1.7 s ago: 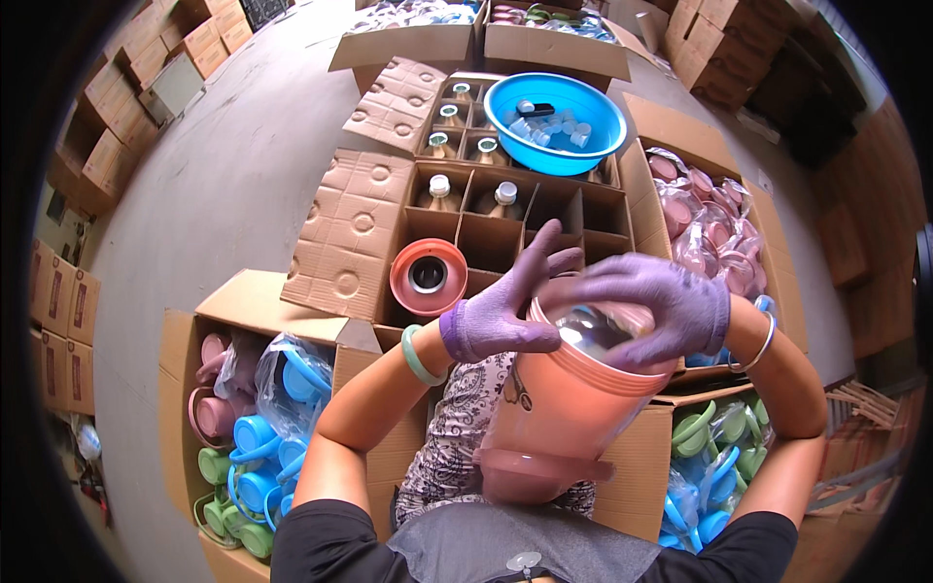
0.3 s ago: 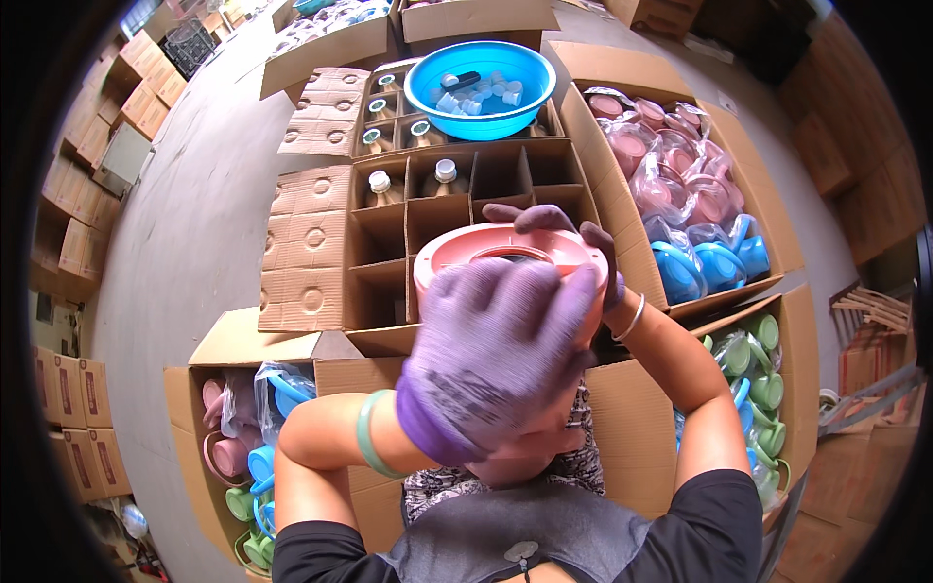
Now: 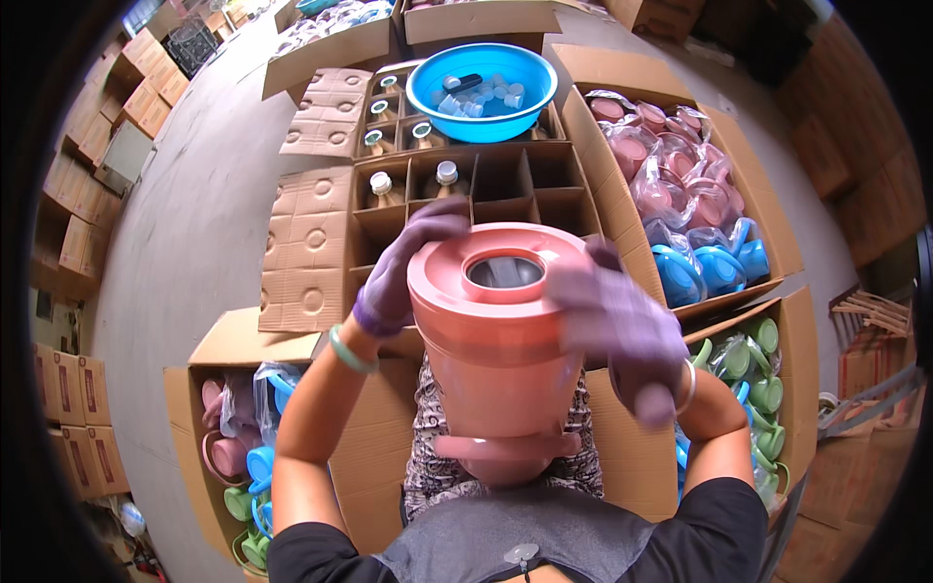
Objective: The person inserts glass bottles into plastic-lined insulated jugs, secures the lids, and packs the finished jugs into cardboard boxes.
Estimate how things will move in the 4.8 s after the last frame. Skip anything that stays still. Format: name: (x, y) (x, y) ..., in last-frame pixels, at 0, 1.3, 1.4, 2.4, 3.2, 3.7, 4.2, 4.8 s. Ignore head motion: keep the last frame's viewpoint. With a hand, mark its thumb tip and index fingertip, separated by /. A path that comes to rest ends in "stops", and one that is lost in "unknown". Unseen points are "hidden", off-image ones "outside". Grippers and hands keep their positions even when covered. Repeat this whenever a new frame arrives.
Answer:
pink insulated jug: (503, 372) (500, 387) (498, 389) (481, 375) (494, 360) (495, 345) (440, 408) (190, 383)
pink jug base cap: (503, 274) (507, 305) (504, 307) (475, 293) (503, 276) (500, 238) (404, 243) hidden
clear plastic bag: hidden hidden hidden (512, 114) (539, 219) (476, 267) (407, 362) (228, 381)
left hand: (430, 254)/(457, 228) (452, 228)/(453, 266) (453, 230)/(454, 267) (406, 237)/(412, 194) (445, 218)/(450, 204) (434, 444)/(438, 416) (452, 488)/(432, 473) (87, 354)/(72, 294)
right hand: (652, 301)/(575, 243) (521, 310)/(494, 285) (519, 314)/(491, 288) (471, 33)/(478, 29) (652, 319)/(636, 308) (581, 417)/(563, 416) (512, 455)/(509, 432) (87, 194)/(80, 183)

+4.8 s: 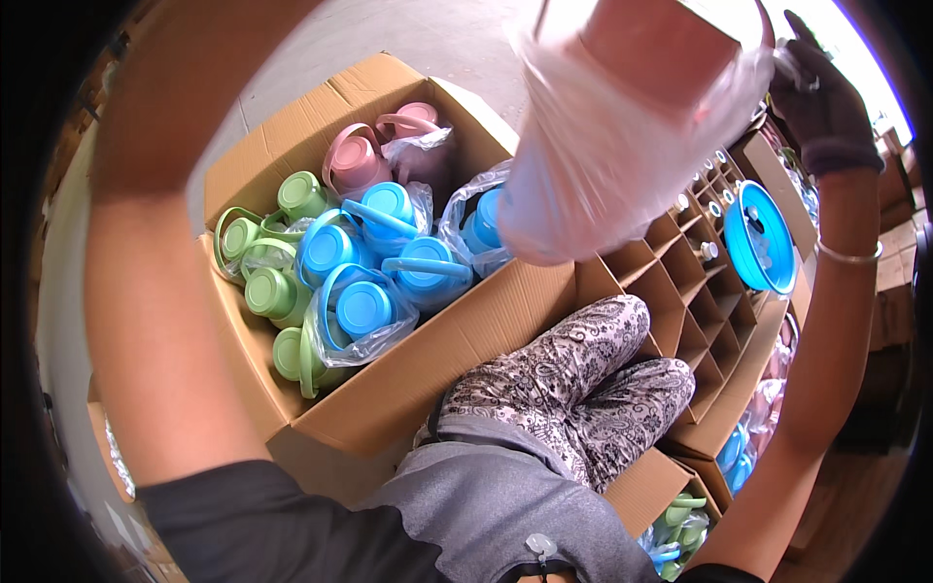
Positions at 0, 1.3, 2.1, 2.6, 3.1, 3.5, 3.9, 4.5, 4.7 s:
pink insulated jug: (620, 124) (482, 134) (454, 169) (444, 160) stops
clear plastic bag: (605, 160) (456, 133) (436, 188) (443, 169) stops
blue insulated jug: (488, 222) (488, 222) (488, 222) (488, 222) (488, 222) (533, 177) (640, 126) (713, 354) (669, 333)
left hand: outside (509, 93)/(515, 93) (444, 194)/(418, 171) (380, 190)/(361, 184) (426, 230)/(425, 230) (506, 117)/(526, 114) (744, 33)/(694, 6) (691, 214)/(680, 238) (717, 235)/(703, 232)
right hand: (797, 58)/(773, 18) (533, 210)/(523, 186) (632, 380)/(622, 368) (642, 404)/(638, 392) (637, 393)/(632, 377) (559, 340)/(582, 293) (554, 268)/(606, 228) (664, 392)/(691, 370) (625, 382)/(634, 356)

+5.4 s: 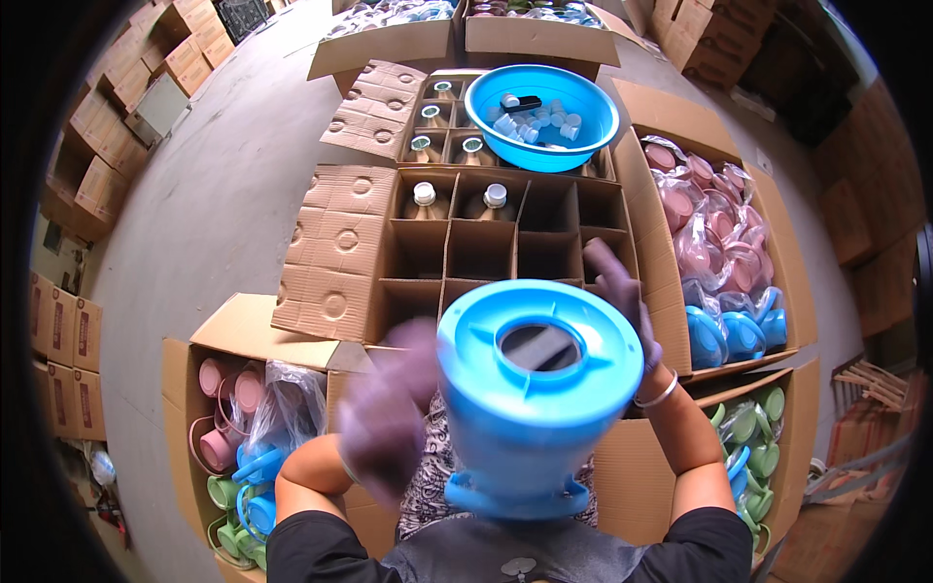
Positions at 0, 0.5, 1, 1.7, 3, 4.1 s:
blue insulated jug: (528, 415) (495, 363) (514, 329) (528, 327) (552, 414) (552, 414)
blue jug base cap: (539, 347) (554, 291) (430, 228) (430, 288) (396, 304) (541, 155)
silver glass bottle liner: (494, 204) (494, 204) (501, 205) (508, 205) (580, 309) (557, 311)
left hand: (453, 414)/(428, 357) (496, 441)/(497, 310) (420, 243)/(419, 215) (412, 267)/(377, 267) (463, 258)/(477, 230) (509, 213)/(468, 146)
right hand: (602, 299)/(596, 260) (558, 228)/(578, 180) (494, 196)/(497, 171) (517, 210)/(519, 180) (608, 324)/(571, 281) (556, 186)/(565, 216)

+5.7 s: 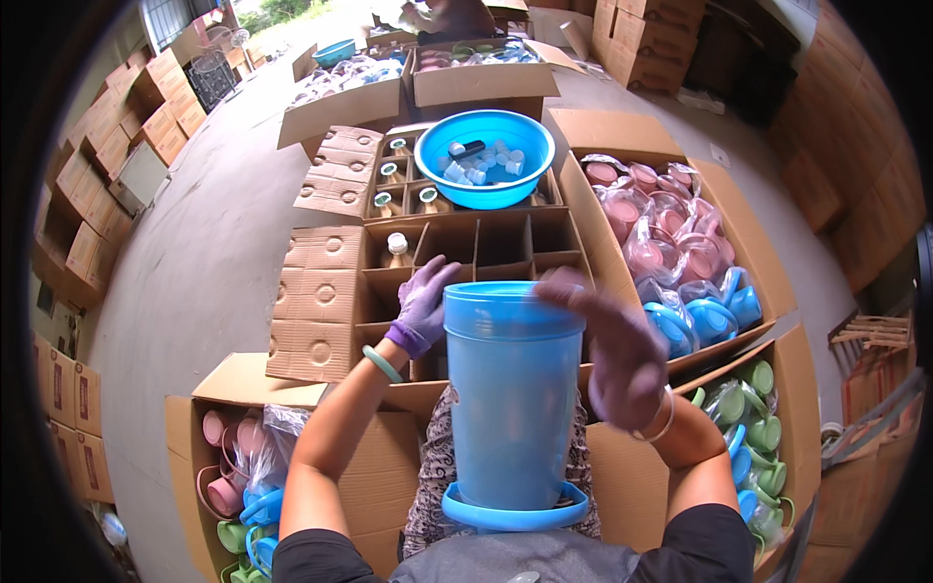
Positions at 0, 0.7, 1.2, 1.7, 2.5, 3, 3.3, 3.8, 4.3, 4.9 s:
blue insulated jug: (513, 401) (530, 402) (538, 402) (543, 416) (534, 440) (530, 404) (562, 398) (514, 396) (514, 396) (499, 403)
blue jug base cap: (513, 293) (535, 301) (553, 302) (566, 327) (564, 366) (535, 304) (581, 291) (512, 293) (512, 293) (492, 294)
clear plastic bag: (280, 443) (280, 443) (280, 443) (280, 443) (280, 443) (280, 443) (280, 443) (325, 368) (460, 264) (501, 329)
left hand: (452, 284)/(459, 262) (492, 272)/(499, 287) (510, 290)/(520, 291) (524, 330)/(523, 313) (526, 353)/(521, 369) (447, 379)/(433, 325) (269, 436)/(256, 403) (370, 238)/(363, 255) (457, 248)/(447, 248) (459, 488)/(461, 443)
right hand: (647, 358)/(561, 272) (554, 298)/(533, 292) (544, 303)/(553, 290) (539, 332)/(549, 316) (544, 378)/(571, 365) (595, 309)/(571, 300) (642, 292)/(611, 290) (416, 272)/(426, 221) (554, 259)/(562, 255) (574, 466)/(569, 459)

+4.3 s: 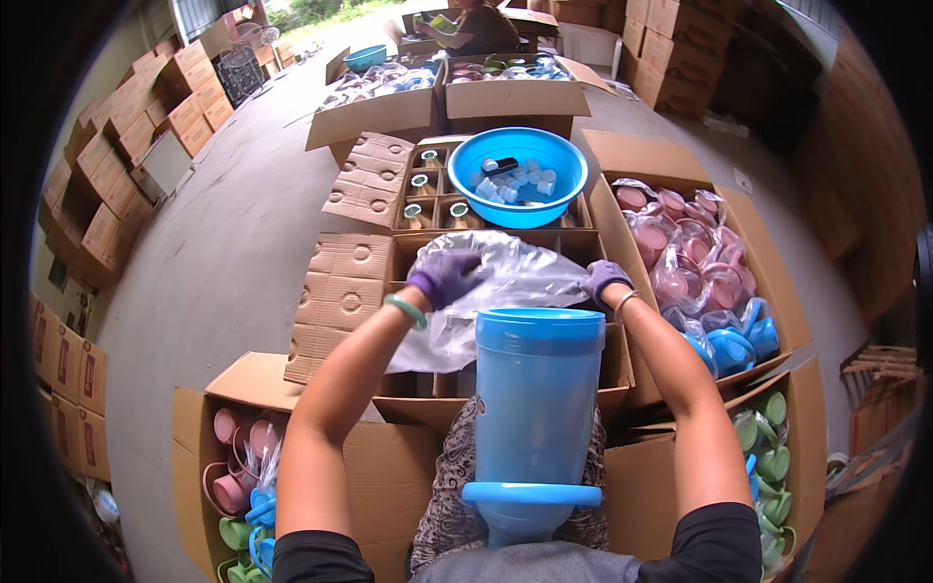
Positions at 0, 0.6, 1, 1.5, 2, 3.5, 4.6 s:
blue insulated jug: (535, 415) (520, 424) (494, 436) (478, 436) (480, 437) (453, 252) (678, 311)
blue jug base cap: (541, 316) (521, 317) (508, 323) hidden hidden hidden hidden
clear plastic bag: (488, 284) (527, 353) (504, 398) (487, 407) (535, 425) (514, 272) (690, 326)
pink insulated jug: hidden hidden hidden (704, 311) (704, 311) (728, 251) (824, 376)
clear plastic bag: hidden hidden hidden (712, 297) (712, 297) (720, 258) (832, 370)
left hand: (488, 269)/(478, 268) (477, 506)/(483, 463) (449, 560)/(457, 536) (455, 535)/(442, 516) (462, 514)/(432, 454) (421, 224)/(429, 195) (704, 342)/(689, 292)
right hand: (580, 283)/(588, 279) (589, 489)/(585, 481) (537, 539)/(528, 516) (522, 532)/(524, 518) (530, 517)/(531, 520) (790, 185)/(788, 182) (899, 324)/(896, 324)

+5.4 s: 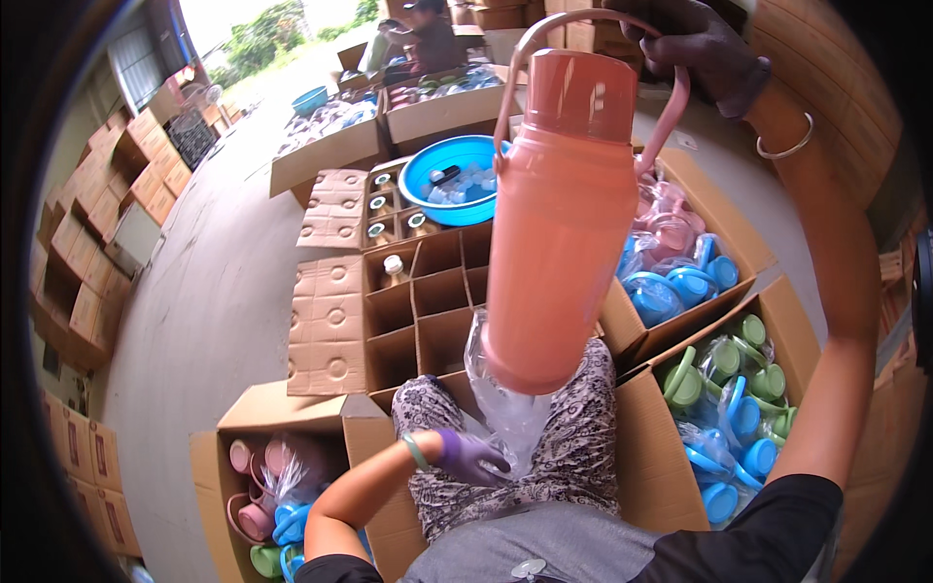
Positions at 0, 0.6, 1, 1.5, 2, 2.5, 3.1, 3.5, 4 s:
silver glass bottle liner: (395, 273) (395, 273) (395, 273) (395, 273) (395, 273) (395, 273) (385, 274) (388, 288) (397, 181)
pink insulated jug: (561, 226) (509, 276) (480, 406) (498, 385) (493, 385) (471, 352) (470, 339) stops
pink jug base cap: (528, 376) (533, 340) (534, 325) (461, 291) (461, 283) (441, 255) (486, 296) (485, 288) (485, 288)
clear plastic bag: (507, 408) (422, 452) hidden hidden hidden hidden hidden hidden hidden
left hand: (489, 486)/(507, 470) (471, 285)/(498, 289) (443, 310)/(472, 312) (412, 287)/(452, 286) (453, 307)/(447, 275) (408, 328)/(416, 267) (405, 276)/(387, 257) (395, 286)/(373, 277) (315, 208)/(299, 203)
right hand: (633, 46)/(611, 12) (397, 168)/(384, 157) (442, 273)/(429, 272) (514, 374)/(512, 380) (510, 295)/(479, 263) (531, 305)/(488, 247) (521, 279)/(515, 284) (517, 287)/(525, 271) (519, 178)/(464, 183)

